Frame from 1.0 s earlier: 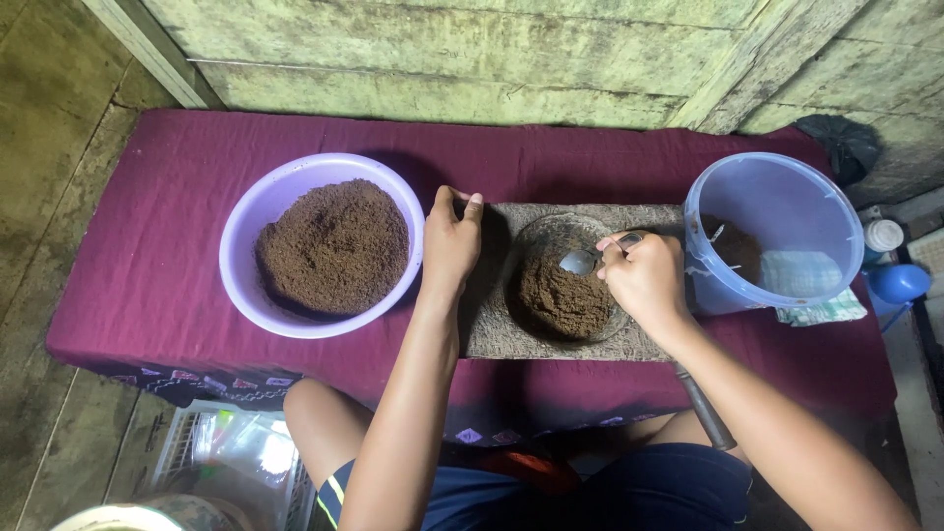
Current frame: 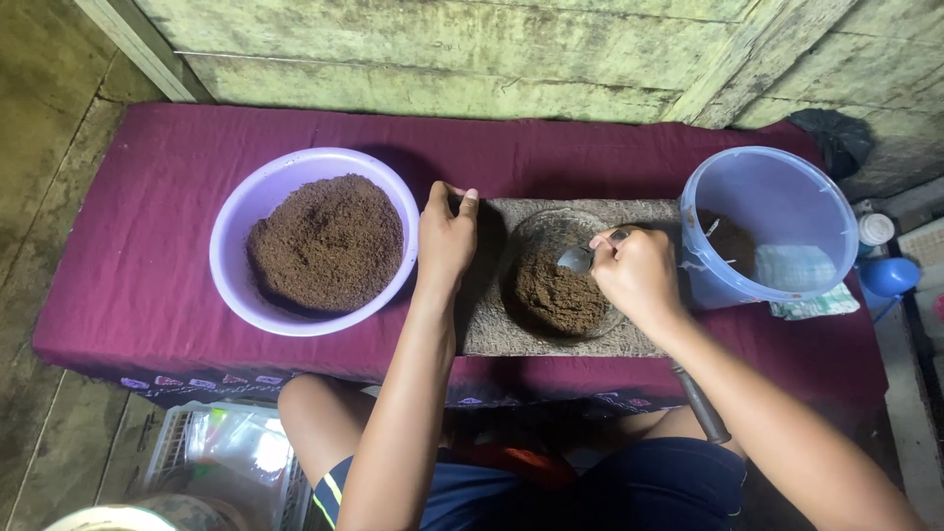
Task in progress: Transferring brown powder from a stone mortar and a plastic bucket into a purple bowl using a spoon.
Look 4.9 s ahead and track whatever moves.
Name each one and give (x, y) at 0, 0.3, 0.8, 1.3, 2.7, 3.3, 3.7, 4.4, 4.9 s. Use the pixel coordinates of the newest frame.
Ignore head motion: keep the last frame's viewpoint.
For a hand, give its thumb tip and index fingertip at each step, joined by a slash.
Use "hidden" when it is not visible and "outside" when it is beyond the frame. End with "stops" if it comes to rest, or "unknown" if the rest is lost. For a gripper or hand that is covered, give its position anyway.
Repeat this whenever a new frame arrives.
metal spoon: (590, 252) (592, 253) (603, 248) hidden (617, 274) (596, 274) (617, 260) (621, 282) (629, 272)
right hand: (600, 246)/(594, 253) (605, 241)/(596, 245) (620, 235)/(606, 235) (609, 273)/(608, 278) (626, 263)/(635, 281) (610, 260)/(598, 267) (630, 260)/(612, 254) (632, 281)/(617, 281) (645, 271)/(626, 270)

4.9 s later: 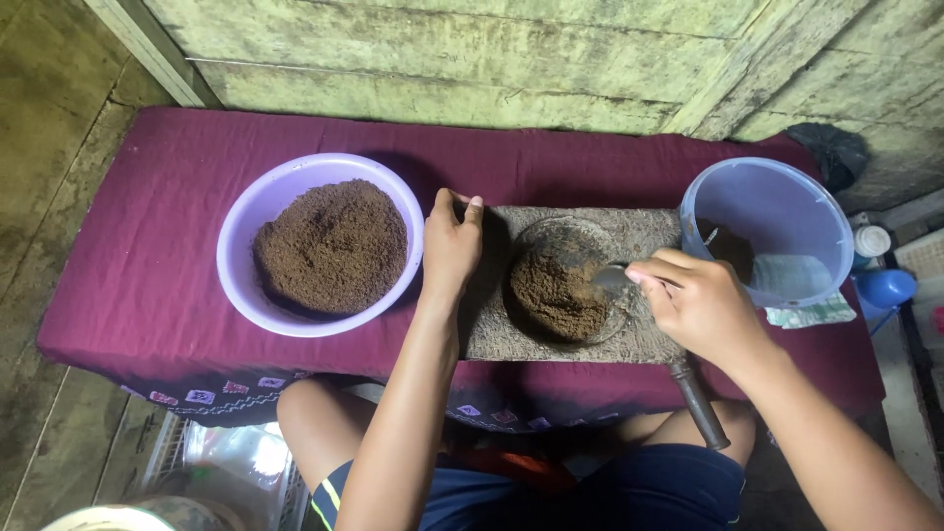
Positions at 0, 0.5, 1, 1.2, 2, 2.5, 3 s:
metal spoon: (627, 277) (606, 264) (605, 278) (612, 278) (599, 269) (582, 269) (596, 272)
right hand: (642, 277)/(624, 275) (617, 268)/(604, 269) (614, 278)/(600, 280) (621, 273)/(613, 281) (605, 256)/(594, 257) (588, 275)/(578, 274) (609, 268)/(596, 270)

